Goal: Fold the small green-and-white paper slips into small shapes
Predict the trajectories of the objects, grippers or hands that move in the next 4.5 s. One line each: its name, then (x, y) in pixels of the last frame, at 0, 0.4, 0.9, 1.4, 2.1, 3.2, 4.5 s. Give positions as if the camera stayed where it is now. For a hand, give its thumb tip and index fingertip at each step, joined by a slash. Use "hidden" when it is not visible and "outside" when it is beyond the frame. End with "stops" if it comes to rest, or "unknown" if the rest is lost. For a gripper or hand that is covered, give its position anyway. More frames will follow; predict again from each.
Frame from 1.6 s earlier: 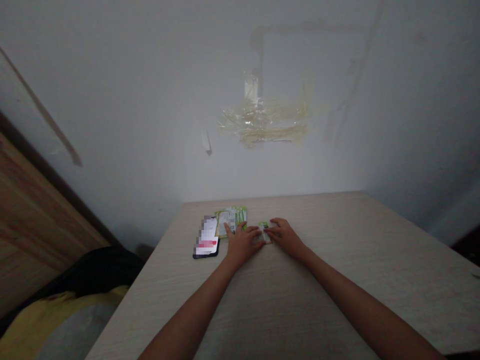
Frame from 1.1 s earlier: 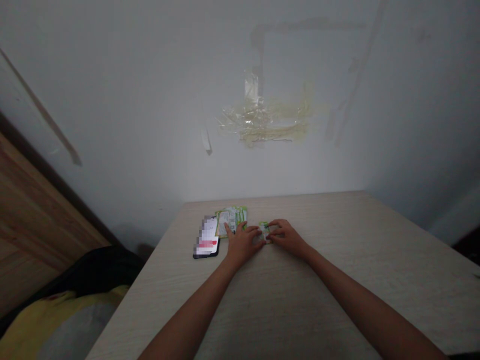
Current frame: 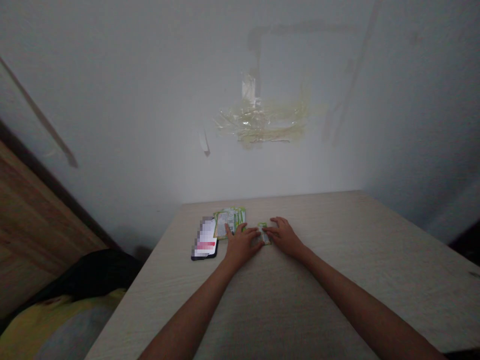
right hand: (268, 233)/(263, 228) (268, 235)/(267, 236) (268, 229)/(266, 228) (269, 229)/(264, 224) (270, 235)/(268, 234) (268, 240)/(269, 238) (270, 243)/(269, 241)

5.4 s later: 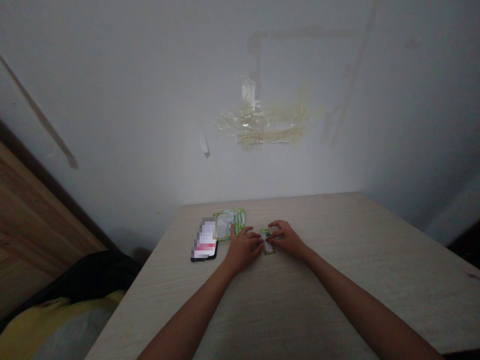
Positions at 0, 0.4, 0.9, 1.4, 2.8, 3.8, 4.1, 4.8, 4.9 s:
right hand: (269, 241)/(269, 240) (269, 235)/(267, 235) (268, 232)/(264, 228) (270, 233)/(266, 227) (272, 249)/(272, 246) (272, 245)/(272, 243) (272, 241)/(270, 240) (269, 234)/(266, 231) (269, 233)/(266, 230)

